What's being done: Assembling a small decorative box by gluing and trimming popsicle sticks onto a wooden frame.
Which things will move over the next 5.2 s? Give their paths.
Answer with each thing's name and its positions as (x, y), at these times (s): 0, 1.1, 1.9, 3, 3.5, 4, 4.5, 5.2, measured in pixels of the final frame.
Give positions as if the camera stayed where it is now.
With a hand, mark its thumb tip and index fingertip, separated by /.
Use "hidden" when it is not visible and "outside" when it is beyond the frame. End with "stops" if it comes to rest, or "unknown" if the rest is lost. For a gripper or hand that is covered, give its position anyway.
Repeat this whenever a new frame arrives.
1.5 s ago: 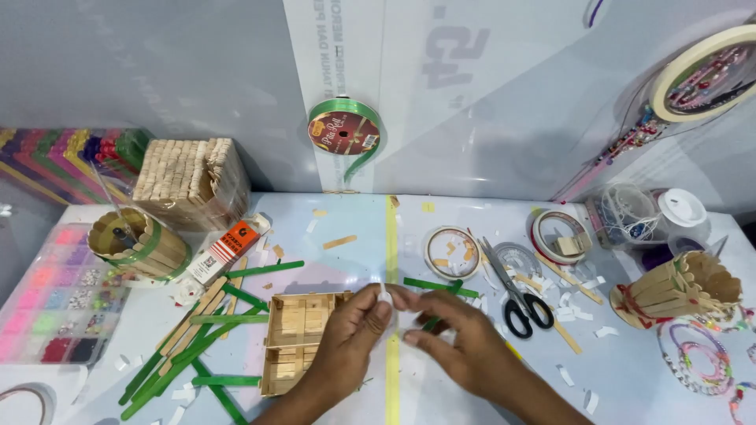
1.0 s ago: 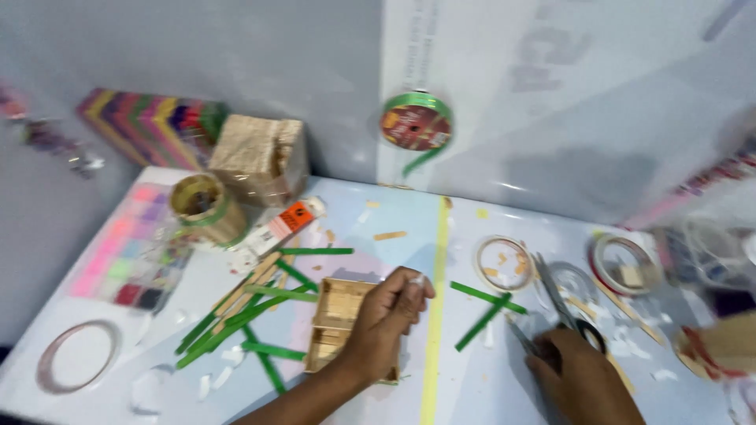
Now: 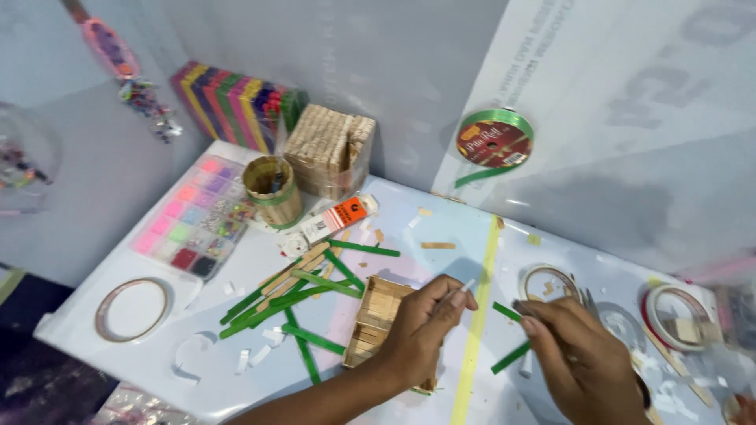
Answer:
small white glue bottle: (452, 300) (457, 310) (455, 329) (432, 298) (434, 299) (432, 298) (427, 292) (419, 286)
clear and yellow utility knife: (548, 335) (527, 312) (529, 321) (548, 265) (542, 235) (554, 239) (545, 232) (538, 241)
left hand: (461, 293)/(470, 311) (466, 298)/(477, 323) (463, 296)/(472, 318) (469, 300)/(465, 300) (468, 306)/(466, 305) (466, 305)/(466, 304) (461, 299)/(462, 297) (455, 284)/(454, 284)
right hand: (528, 325)/(518, 306) (495, 303)/(492, 289) (495, 322)/(507, 315) (526, 248)/(518, 253) (520, 224)/(522, 230) (537, 231)/(537, 236) (523, 221)/(522, 235) (493, 233)/(492, 233)

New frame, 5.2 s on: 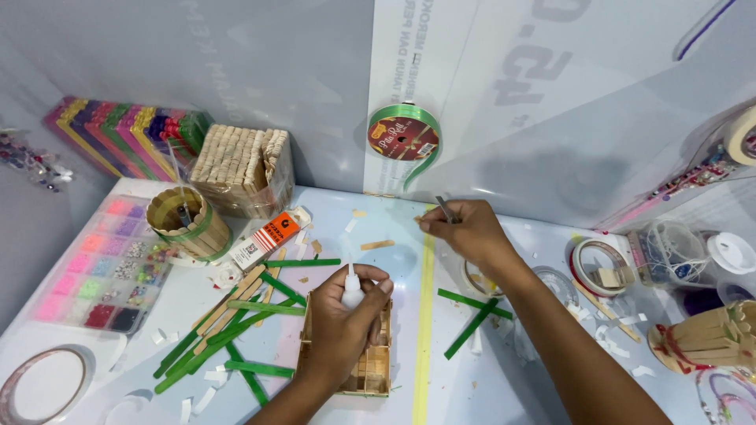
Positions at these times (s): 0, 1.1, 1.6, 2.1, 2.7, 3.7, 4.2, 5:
small white glue bottle: (352, 292) (373, 308) (370, 306) (371, 299) (377, 305) (376, 313) (383, 312) (378, 324)
clear and yellow utility knife: (458, 224) (451, 313) (459, 305) (453, 304) (455, 299) (470, 294) (466, 297) (464, 294)
small brown scrap: (419, 220) (411, 293) (409, 293) (410, 292) (413, 298) (429, 287) (438, 312) (438, 312)
left hand: (387, 283)/(386, 282) (406, 301)/(405, 311) (402, 300)/(403, 310) (404, 297)/(402, 304) (410, 300)/(406, 309) (416, 307)/(413, 306) (392, 304)/(402, 317) (380, 295)/(402, 322)
right hand: (421, 223)/(421, 223) (432, 314)/(422, 303) (441, 298)/(446, 296) (438, 300)/(436, 294) (445, 294)/(443, 288) (429, 281)/(430, 291) (435, 286)/(462, 305) (447, 287)/(432, 273)

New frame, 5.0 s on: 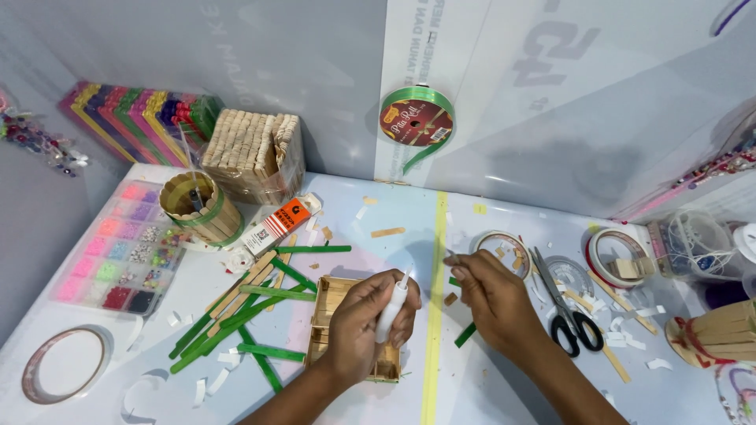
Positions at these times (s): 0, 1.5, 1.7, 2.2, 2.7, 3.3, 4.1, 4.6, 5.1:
small white glue bottle: (391, 309) (402, 319) (406, 328) (405, 314) (402, 314) (406, 315) (389, 284) (375, 278) (376, 282)
clear and yellow utility knife: (477, 281) (469, 296) (488, 274) (482, 280) (474, 293) (478, 299) (503, 276) (500, 281) (495, 279)
left hand: (393, 280)/(415, 307) (406, 295)/(419, 312) (413, 304)/(421, 322) (411, 294)/(412, 302) (418, 303)/(417, 305) (421, 306)/(419, 312) (401, 277)/(412, 290) (397, 273)/(398, 294) (408, 280)/(401, 298)
right hand: (461, 273)/(445, 260) (441, 297)/(440, 257) (463, 273)/(462, 237) (463, 274)/(447, 270) (456, 291)/(443, 288) (460, 297)/(446, 305) (479, 279)/(496, 289) (474, 283)/(489, 292) (475, 271)/(477, 287)

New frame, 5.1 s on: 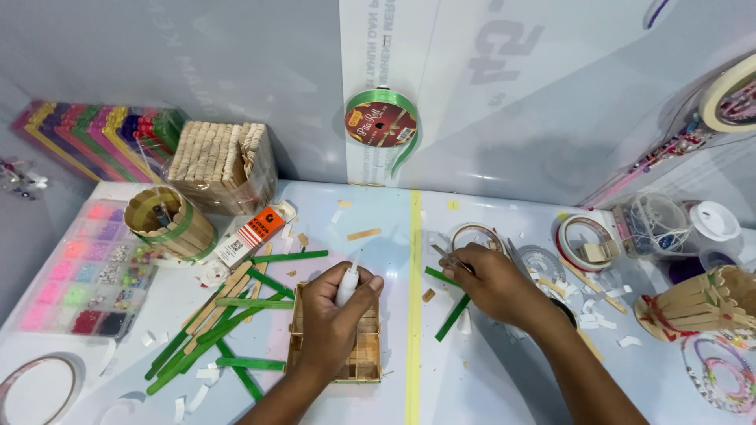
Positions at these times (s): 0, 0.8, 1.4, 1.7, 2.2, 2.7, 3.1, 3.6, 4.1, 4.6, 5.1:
small white glue bottle: (347, 284) (388, 287) (444, 290) (475, 272) (478, 290) (461, 314) (456, 308) (456, 298) (454, 292) (454, 289) (463, 284)
popsicle-stick box with green ribbon trim: (335, 332) (335, 332) (335, 332) (334, 332) (397, 332) (407, 337) (405, 336) (401, 333) (406, 343) (410, 343) (406, 333)
left hand: (378, 281)/(373, 298) (389, 288)/(404, 280) (385, 388)/(396, 254) (356, 403)/(378, 277) (415, 416)/(386, 241) (428, 418)/(399, 255) (430, 416)/(403, 257) (429, 409)/(393, 253) outside/(397, 264) (430, 423)/(390, 265) (430, 409)/(376, 256)
right hand: (448, 266)/(451, 282) (403, 320)/(394, 281) (436, 312)/(430, 300) (465, 293)/(475, 300) (470, 312)/(468, 301) (452, 335)/(441, 309) (447, 326)/(440, 310) (450, 318)/(449, 289) (451, 303)/(445, 281) (454, 302)/(451, 276) (468, 297)/(466, 275)

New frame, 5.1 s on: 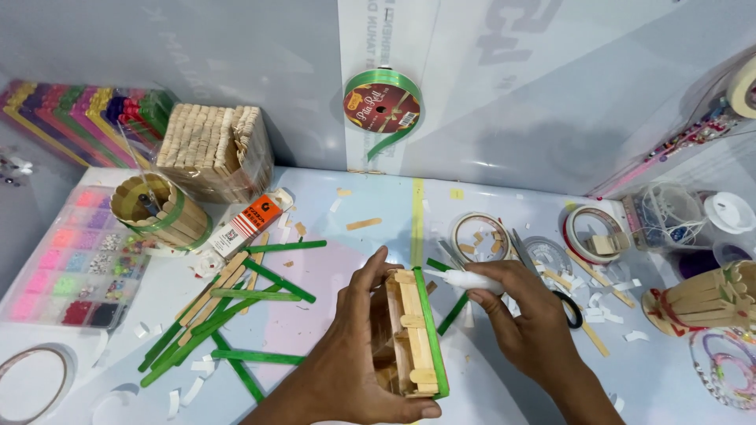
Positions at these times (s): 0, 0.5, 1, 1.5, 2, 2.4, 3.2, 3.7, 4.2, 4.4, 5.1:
popsicle-stick box with green ribbon trim: (409, 333) (411, 335) (410, 335) (410, 344) (417, 353) (419, 358) (414, 362) stops
left hand: (433, 413)/(377, 250) (435, 417)/(382, 254) (434, 418)/(378, 252) (428, 424)/(383, 258) (439, 420)/(405, 268) outside/(403, 268) outside/(399, 270) (410, 422)/(406, 276) outside/(402, 271) outside/(401, 273) outside/(396, 272)
right hand: (474, 294)/(471, 271) (472, 294)/(470, 270) (472, 291)/(468, 269) (470, 287)/(460, 266) (471, 290)/(457, 274) (471, 289)/(461, 285) (469, 292)/(460, 287) (468, 293)/(459, 284) (470, 295)/(459, 281) (469, 295)/(463, 283) (468, 296)/(456, 284)

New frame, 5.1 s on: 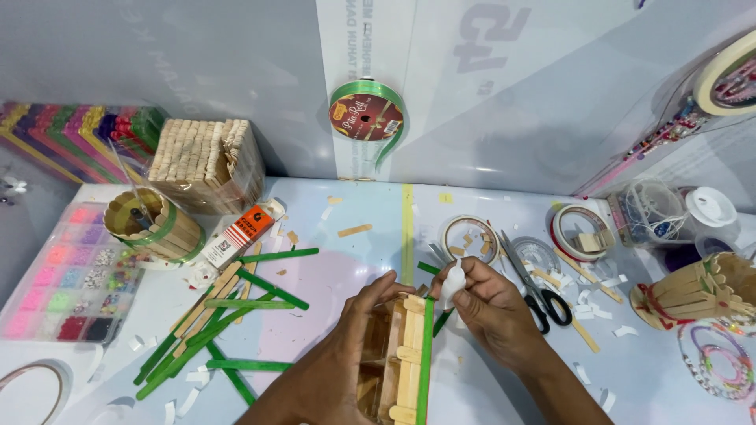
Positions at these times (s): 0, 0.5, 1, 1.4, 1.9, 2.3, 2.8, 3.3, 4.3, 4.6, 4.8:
small white glue bottle: (452, 283) (450, 239) (420, 172) stops
popsicle-stick box with green ribbon trim: (397, 361) (392, 355) (383, 338) (381, 334) (376, 330) (377, 329) (359, 329) (359, 335) (367, 336) (374, 344) (375, 347)
black-handled scissors: (534, 290) (534, 290) (534, 290) (534, 290) (534, 290) (532, 286) (535, 287) (555, 287) (473, 318) (455, 311) (453, 310)
left hand: outside/(384, 273) outside/(387, 269) (399, 408)/(370, 255) (405, 405)/(367, 250) (405, 403)/(365, 250) (401, 397)/(358, 242) (370, 403)/(343, 233) (359, 403)/(342, 233) (356, 397)/(363, 242) (351, 410)/(374, 250) (351, 412)/(376, 250)
right hand: (456, 294)/(444, 284) (450, 247)/(443, 233) (417, 180)/(424, 176) (413, 178)/(425, 173) (468, 206)/(471, 202) (518, 286)/(523, 282) (539, 312)/(542, 290) (561, 310)/(555, 288) (473, 354)/(465, 314) (461, 360)/(454, 313) (461, 362)/(453, 312)

